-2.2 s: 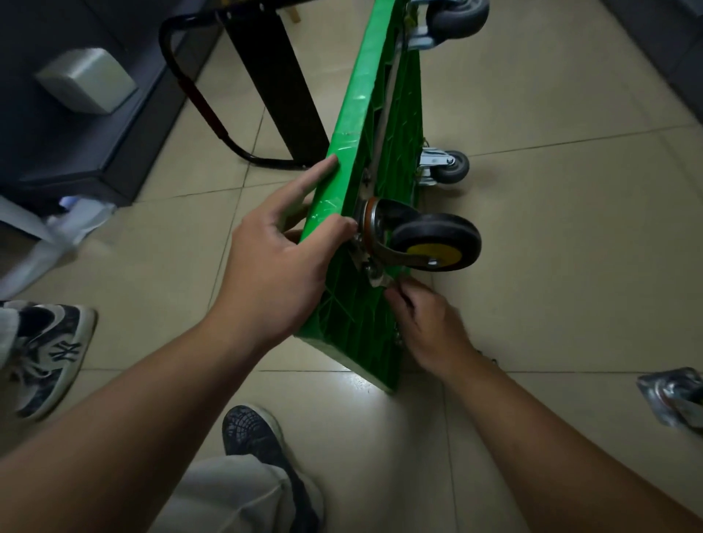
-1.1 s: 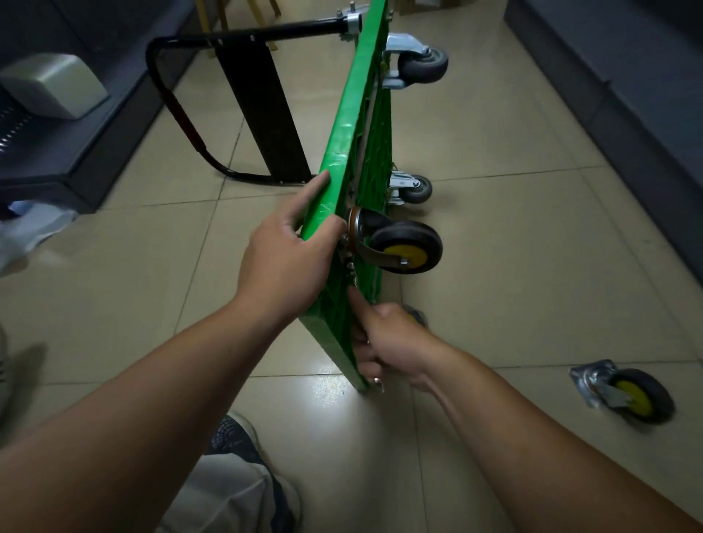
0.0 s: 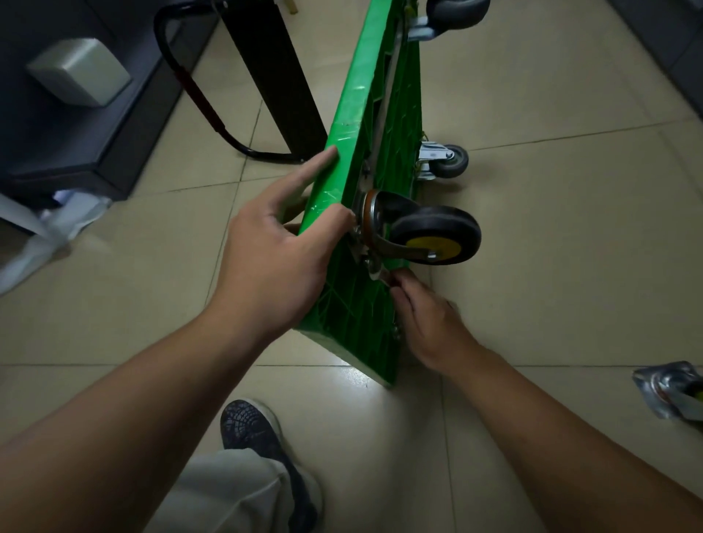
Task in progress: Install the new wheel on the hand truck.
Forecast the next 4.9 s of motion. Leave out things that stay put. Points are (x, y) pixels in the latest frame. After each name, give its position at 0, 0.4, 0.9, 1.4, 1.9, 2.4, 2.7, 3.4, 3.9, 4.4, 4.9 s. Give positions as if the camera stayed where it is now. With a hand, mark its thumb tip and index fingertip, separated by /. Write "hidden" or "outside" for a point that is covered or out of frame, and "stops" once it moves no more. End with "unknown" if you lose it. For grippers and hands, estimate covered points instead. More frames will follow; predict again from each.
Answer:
silver open-end wrench: (390, 282) (385, 289) (375, 327) (402, 312) (385, 278) (368, 297) (368, 328) (393, 272) (374, 275) (376, 275) (368, 284)
left hand: (341, 207)/(332, 139) (342, 205)/(334, 136) (349, 208)/(333, 129) (345, 208)/(330, 138) (341, 211)/(335, 140) (332, 210)/(326, 138) (338, 216)/(334, 136) (330, 211)/(327, 147) stops
right hand: (392, 291)/(384, 285) (382, 299)/(378, 310) (366, 285)/(358, 326) (401, 318)/(404, 340) (381, 286)/(373, 286) (353, 296)/(362, 334) (352, 273)/(353, 324) (385, 274)/(383, 285) (373, 275)/(361, 285) (374, 276)/(363, 284) (368, 286)/(360, 321)

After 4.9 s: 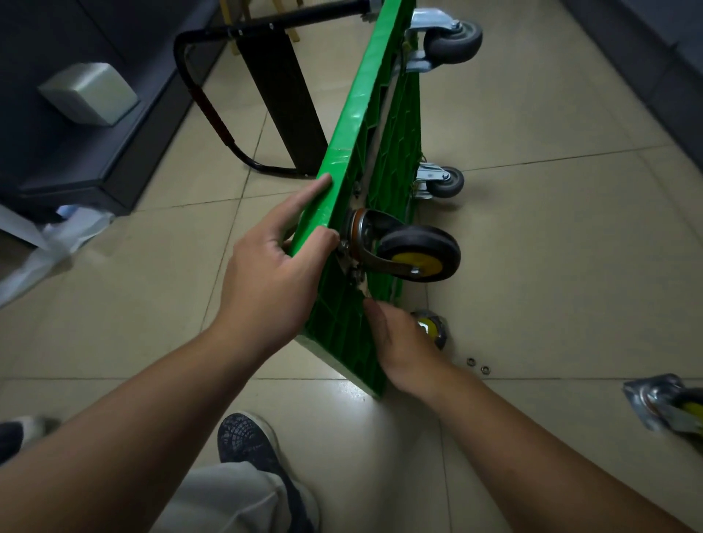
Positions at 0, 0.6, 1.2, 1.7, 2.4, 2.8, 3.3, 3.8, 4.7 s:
silver open-end wrench: (367, 297) (373, 329) (383, 286) (367, 285) (371, 330) (393, 314) (376, 282) (359, 290) (408, 314)
right hand: (366, 298)/(359, 332) (366, 283)/(365, 333) (377, 288)/(376, 293) (361, 286)/(352, 283) (358, 278)/(364, 336) (386, 312)/(394, 339) (368, 282)/(363, 273) (357, 288)/(359, 327) (399, 315)/(405, 308)

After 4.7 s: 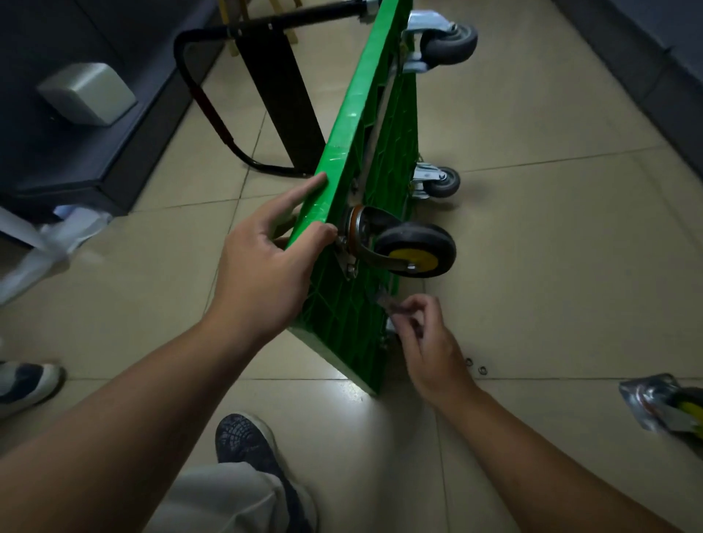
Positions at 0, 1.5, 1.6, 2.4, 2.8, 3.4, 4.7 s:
silver open-end wrench: (404, 313) (351, 295) (352, 294) (383, 288) (370, 282) stops
right hand: (395, 315)/(401, 308) (348, 288)/(338, 328) (347, 284)/(338, 329) (374, 291)/(377, 300) (362, 284)/(355, 285) (359, 276)/(353, 270) (359, 282)/(356, 286)

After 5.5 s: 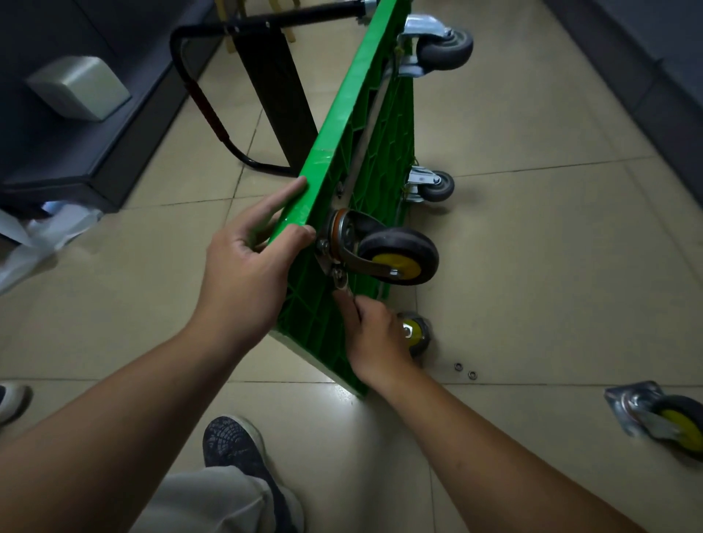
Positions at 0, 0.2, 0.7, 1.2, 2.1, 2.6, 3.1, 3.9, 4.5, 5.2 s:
green hand truck: (354, 192) (349, 193) (347, 198) (334, 201) (333, 186) (335, 190) (336, 190) (334, 186) (316, 210) (318, 198)
silver open-end wrench: (346, 292) (346, 294) (388, 324) (408, 355) (433, 392) (425, 401) (428, 408) stops
small steel nut: (458, 367) (458, 367) (458, 367) (458, 367) (458, 367) (458, 367) (458, 367) (407, 315) (321, 227) (295, 238)
left hand: (308, 225)/(307, 172) (308, 226)/(306, 175) (329, 248)/(304, 170) (225, 253)/(242, 180) (262, 244)/(250, 170) (256, 236)/(251, 168) (255, 239)/(249, 168) (242, 224)/(247, 166) (229, 306)/(244, 243) (285, 251)/(272, 176)
right hand: (339, 290)/(343, 324) (337, 289)/(341, 324) (373, 319)/(392, 328) (406, 363)/(405, 349) (432, 407)/(431, 393) (437, 414)/(427, 405) (431, 395)/(438, 395) (425, 322)/(428, 320) (323, 239)/(331, 226) (299, 251)/(301, 231)

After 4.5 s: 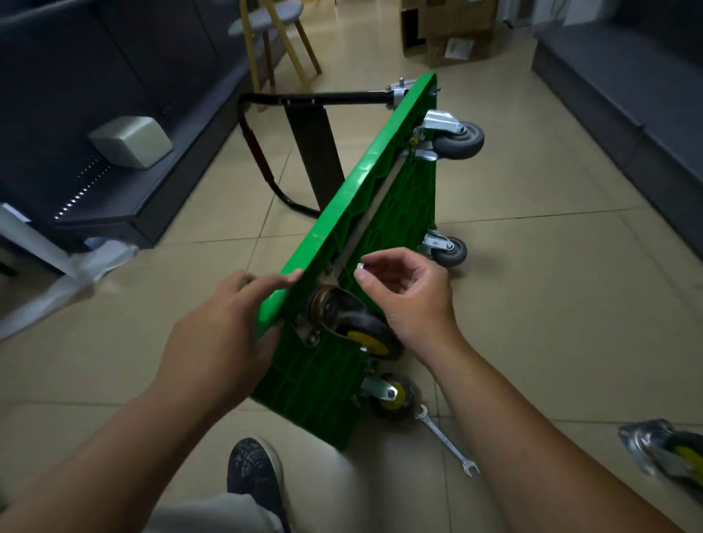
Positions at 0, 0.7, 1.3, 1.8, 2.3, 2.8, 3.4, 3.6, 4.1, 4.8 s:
small steel nut: (360, 266) (338, 275) (335, 275) (335, 275) (335, 277) (335, 275) (335, 276) (333, 275) hidden hidden
left hand: (284, 328)/(300, 277) (329, 284)/(320, 225) (331, 279)/(328, 225) (331, 280)/(325, 223) stops
right hand: (361, 275)/(367, 265) (338, 285)/(341, 269) (334, 280)/(339, 271) (339, 264)/(343, 274) (337, 274)/(339, 278) (350, 268)/(346, 271) (346, 284)/(339, 276) (334, 281)/(337, 268) (334, 272)/(338, 269) (336, 270)/(338, 277)

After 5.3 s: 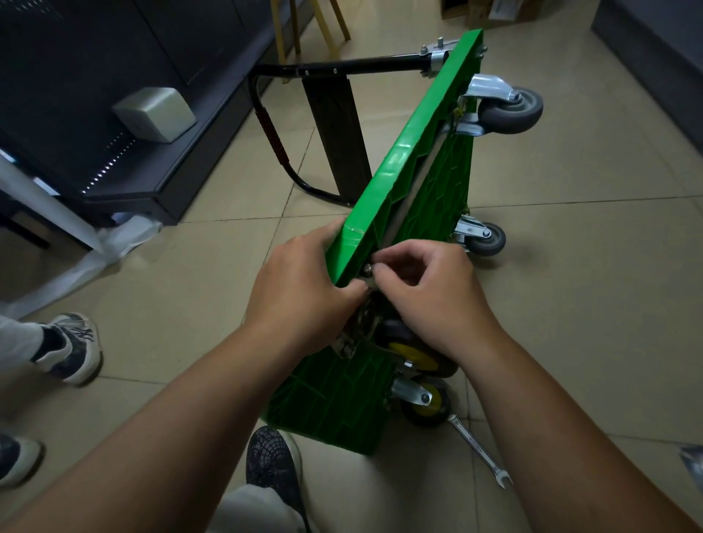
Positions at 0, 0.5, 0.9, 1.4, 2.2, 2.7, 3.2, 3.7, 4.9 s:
green hand truck: (393, 231) (394, 230) (393, 227) (393, 232) (390, 233) (390, 239) (395, 245) (395, 240) (337, 276)
silver open-end wrench: (480, 451) (480, 451) (480, 451) (480, 451) (480, 451) (474, 436) (473, 445) (498, 423) (282, 262)
small steel nut: (369, 268) (368, 269) (368, 269) (368, 269) (367, 268) (367, 268) (370, 269) (367, 268) (276, 296)
left hand: (363, 275)/(358, 203) (365, 273)/(358, 202) (365, 275)/(360, 204) (366, 270)/(356, 200) (359, 275)/(353, 201) (362, 279)/(353, 193) (367, 281)/(361, 194) (355, 284)/(354, 195) (260, 299)/(270, 227)
right hand: (377, 265)/(374, 258) (367, 273)/(374, 261) (365, 275)/(376, 262) (369, 264)/(374, 271) (448, 246)/(440, 260) (467, 435)/(472, 424) (479, 457)/(486, 455) (510, 443)/(504, 439) (334, 251)/(343, 232)

